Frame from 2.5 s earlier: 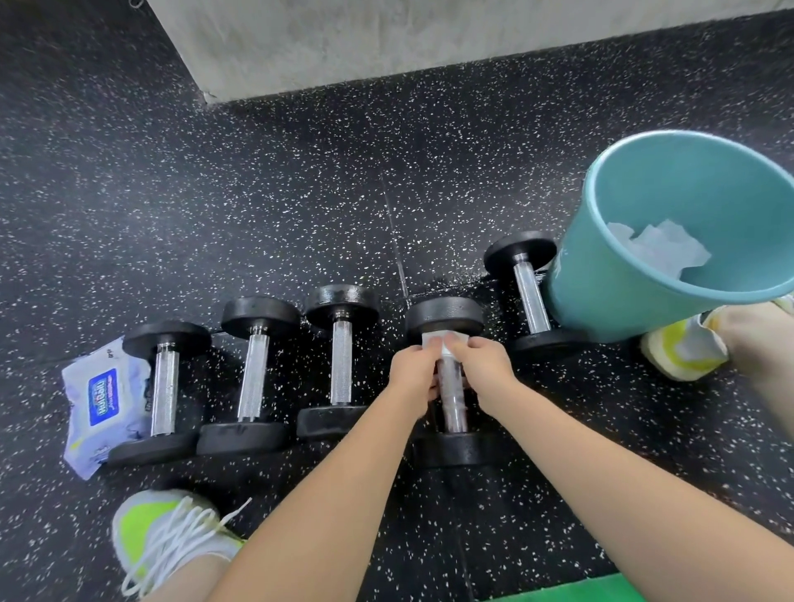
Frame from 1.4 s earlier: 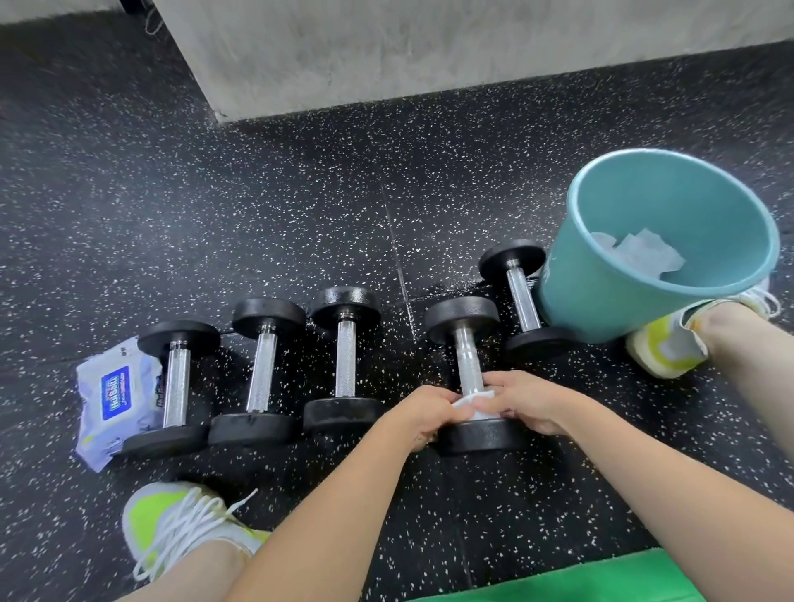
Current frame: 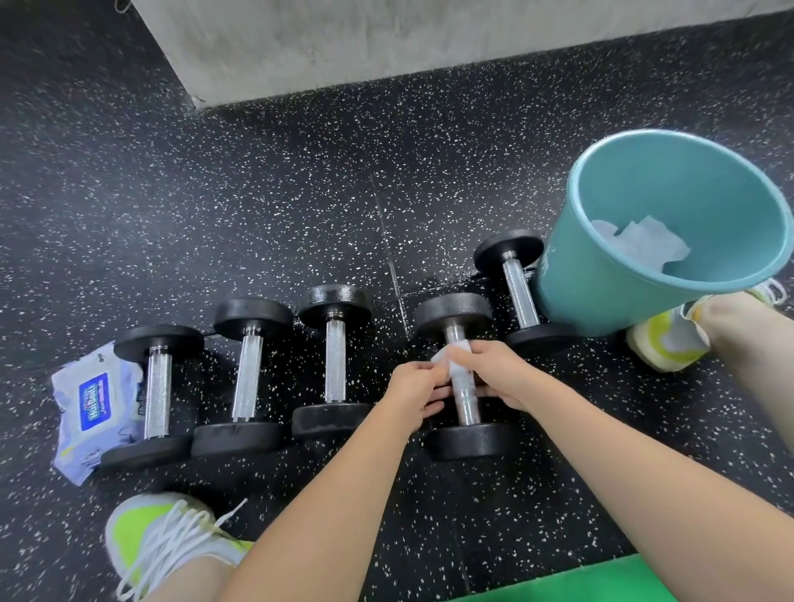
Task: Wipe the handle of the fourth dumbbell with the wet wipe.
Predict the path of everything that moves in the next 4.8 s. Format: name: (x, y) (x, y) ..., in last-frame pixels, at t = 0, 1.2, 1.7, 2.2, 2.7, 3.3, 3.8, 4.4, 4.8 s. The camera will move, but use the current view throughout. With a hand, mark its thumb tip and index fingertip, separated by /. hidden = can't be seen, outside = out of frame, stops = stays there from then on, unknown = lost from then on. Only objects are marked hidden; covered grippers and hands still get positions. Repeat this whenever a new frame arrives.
white wet wipe: (453, 356) (457, 360) (452, 347) (477, 402) (466, 372) (451, 349) (429, 347) (433, 344) (449, 388)
black dumbbell with chrome handle: (462, 377) (465, 376) (462, 378) (471, 374) (470, 375) (467, 377) (438, 376) (440, 375) (447, 374)
left hand: (447, 362)/(439, 366) (450, 364)/(445, 364) (447, 348)/(444, 355) (465, 416)/(466, 401) (459, 376)/(467, 387) (450, 345)/(478, 376) (424, 339)/(436, 374) (429, 342)/(440, 357) (446, 391)/(452, 385)
right hand: (448, 349)/(440, 356) (455, 350)/(451, 360) (448, 335)/(443, 350) (466, 398)/(461, 399) (461, 365)/(459, 373) (449, 337)/(448, 350) (428, 335)/(427, 352) (435, 337)/(432, 350) (447, 385)/(438, 378)

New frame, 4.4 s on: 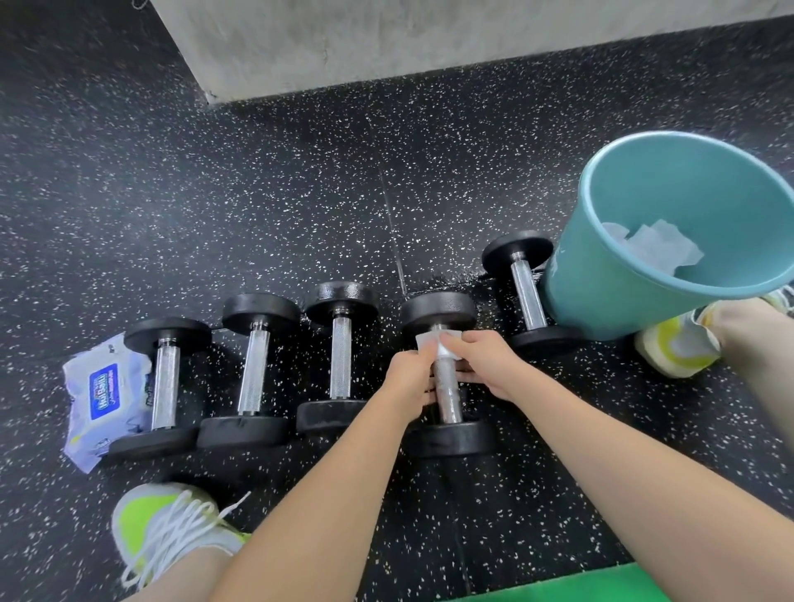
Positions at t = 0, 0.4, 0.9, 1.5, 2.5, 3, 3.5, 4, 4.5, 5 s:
white wet wipe: (439, 344) (454, 388) (450, 393) (441, 336) (459, 404) (449, 350) (445, 352) (473, 406) (467, 405) (441, 374)
black dumbbell with chrome handle: (445, 375) (452, 374) (447, 373) (450, 375) (456, 373) (457, 376) (452, 376) (466, 372) (463, 373) (437, 376)
left hand: (434, 341)/(445, 356) (450, 391)/(457, 385) (440, 404)/(450, 395) (440, 334)/(447, 348) (448, 414)/(450, 410) (449, 355)/(448, 356) (440, 358)/(446, 356) (466, 425)/(468, 404) (465, 415)/(467, 396) (438, 367)/(437, 395)
right hand: (441, 336)/(437, 350) (452, 385)/(443, 378) (448, 392)/(444, 393) (441, 329)/(444, 347) (442, 404)/(451, 405) (448, 347)/(445, 353) (444, 347)/(444, 357) (450, 416)/(455, 402) (464, 412)/(453, 400) (439, 374)/(440, 380)

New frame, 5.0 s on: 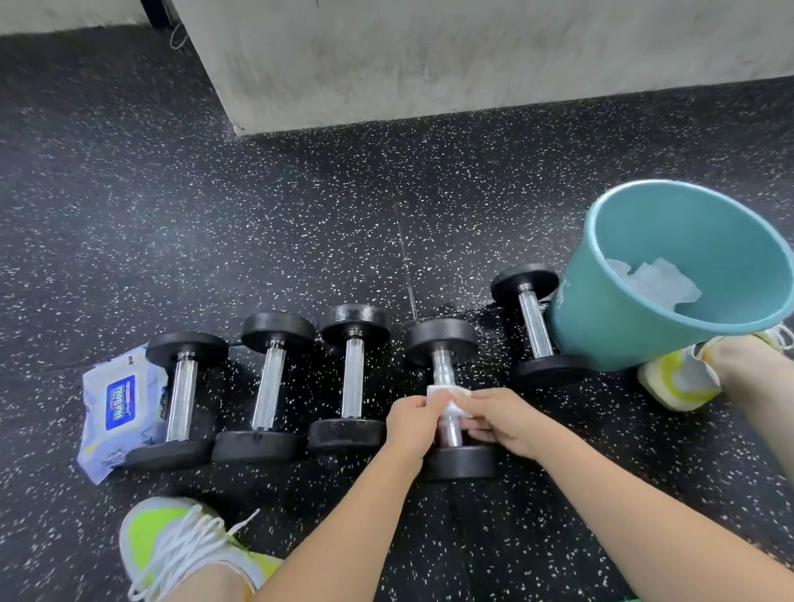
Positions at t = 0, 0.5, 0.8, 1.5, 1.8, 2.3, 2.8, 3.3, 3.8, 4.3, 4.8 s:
white wet wipe: (450, 398) (431, 363) (433, 381) (437, 431) (432, 410) (426, 367) (436, 355) (436, 366) (435, 380) (425, 376) (425, 368)
black dumbbell with chrome handle: (447, 400) (435, 400) stops
left hand: (449, 391)/(446, 419) (429, 350)/(431, 383) (438, 378)/(431, 386) (415, 435)/(401, 394) (432, 405)/(399, 401) (422, 360)/(407, 380) (433, 372)/(438, 361) (436, 366)/(444, 362) (407, 360)/(415, 372) (399, 377)/(410, 366) (417, 364)/(426, 387)
right hand: (449, 398)/(449, 404) (431, 356)/(433, 374) (434, 376)/(433, 386) (442, 436)/(442, 438) (435, 409)/(446, 421) (430, 364)/(432, 377) (435, 361)/(437, 362) (434, 364)/(424, 367) (454, 358)/(452, 365) (447, 373)/(436, 359) (439, 364)/(435, 379)

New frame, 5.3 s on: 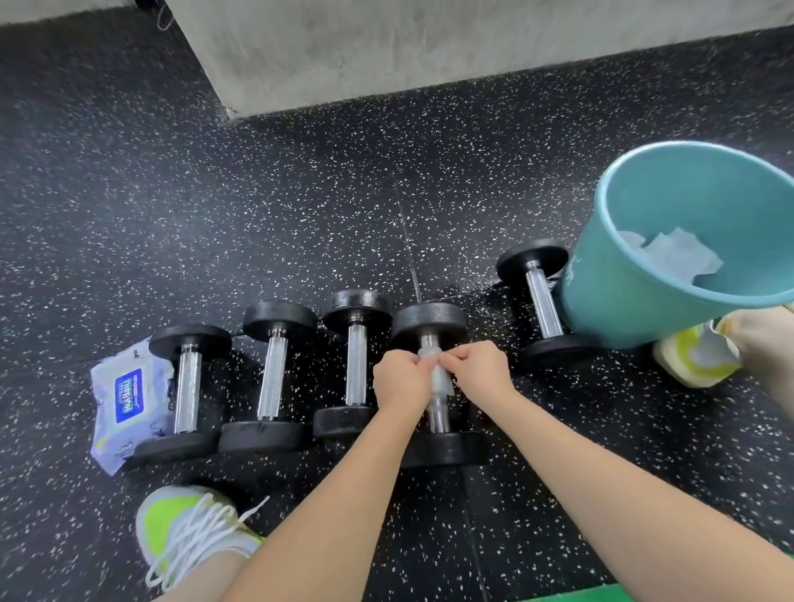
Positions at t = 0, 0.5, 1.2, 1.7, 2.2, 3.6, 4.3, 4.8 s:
white wet wipe: (438, 372) (442, 397) (435, 358) (433, 343) (443, 379) (430, 348) (443, 390) (435, 365)
left hand: (431, 356)/(423, 383) (452, 410)/(425, 397) (433, 368)/(431, 375) (429, 345)/(435, 361) (444, 392)/(419, 377) (428, 344)/(429, 356) (429, 403)/(412, 380) (430, 380)/(424, 373)
right hand: (442, 356)/(445, 373) (449, 400)/(452, 411) (443, 363)/(447, 383) (441, 345)/(452, 369) (447, 389)/(453, 405) (439, 349)/(451, 371) (453, 408)/(454, 412) (444, 384)/(447, 395)

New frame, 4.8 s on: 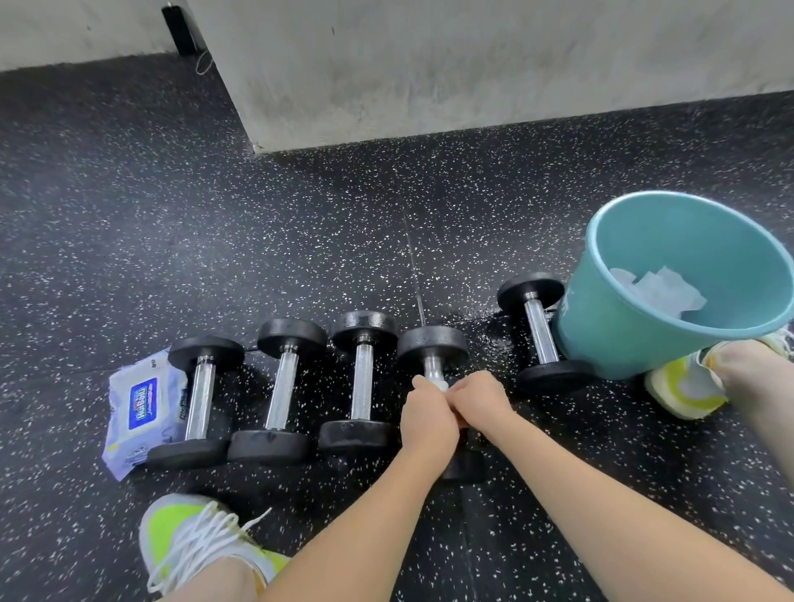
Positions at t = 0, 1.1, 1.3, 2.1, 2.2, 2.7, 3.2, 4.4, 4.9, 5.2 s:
white wet wipe: (438, 385) (442, 398) (445, 409) (440, 369) (443, 365) (463, 365) (470, 405) (463, 361) (464, 380) (469, 413)
black dumbbell with chrome handle: (438, 402) (437, 402) (437, 401) (443, 403) (446, 403) (469, 404) (467, 401) (469, 403) (465, 402) (463, 400)
left hand: (432, 399)/(427, 392) (436, 412)/(419, 397) (456, 436)/(422, 408) (434, 380)/(430, 385) (438, 372)/(432, 380) (462, 370)/(451, 374) (484, 435)/(452, 410) (456, 366)/(459, 384) (463, 396)/(452, 395) (459, 430)/(442, 407)
right hand: (445, 404)/(448, 414) (447, 412)/(450, 421) (463, 427)/(463, 429) (442, 378)/(463, 394) (443, 372)/(459, 390) (462, 371)/(483, 388) (475, 417)/(487, 416) (459, 364)/(477, 382) (459, 390)/(473, 405) (474, 429)/(487, 436)

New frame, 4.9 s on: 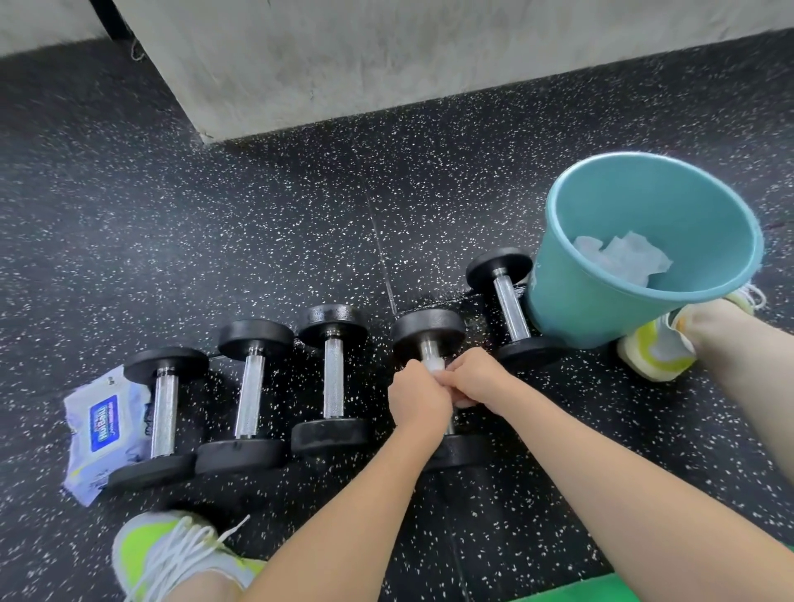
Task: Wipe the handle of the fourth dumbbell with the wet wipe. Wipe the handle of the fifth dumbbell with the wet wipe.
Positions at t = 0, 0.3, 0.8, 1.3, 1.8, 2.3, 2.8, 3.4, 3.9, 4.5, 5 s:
white wet wipe: (435, 366) (443, 399) (429, 377) (424, 349) (435, 391) (432, 391) (442, 349) (511, 377) (515, 381) (532, 391) (576, 433)
black dumbbell with chrome handle: (437, 389) (435, 386) (432, 389) (432, 390) (431, 389) (428, 390) (424, 408) (429, 391) (422, 386) (397, 328) (406, 325)
left hand: (436, 382)/(424, 382) (434, 418)/(415, 395) (420, 392)/(417, 389) (420, 363)/(414, 366) (427, 412)/(414, 398) (441, 420)/(421, 409) (423, 365)/(428, 350) (447, 360)/(431, 376) (438, 367)/(435, 371) (411, 326)/(402, 328) (534, 319)/(491, 305)
right hand: (432, 376)/(446, 390) (448, 414)/(462, 421) (421, 384)/(448, 394) (418, 356)/(441, 370) (430, 403)/(452, 404) (435, 406)/(453, 401) (434, 351)/(452, 351) (503, 381)/(510, 379) (506, 385)/(540, 364) (526, 395)/(558, 376) (566, 436)/(584, 419)

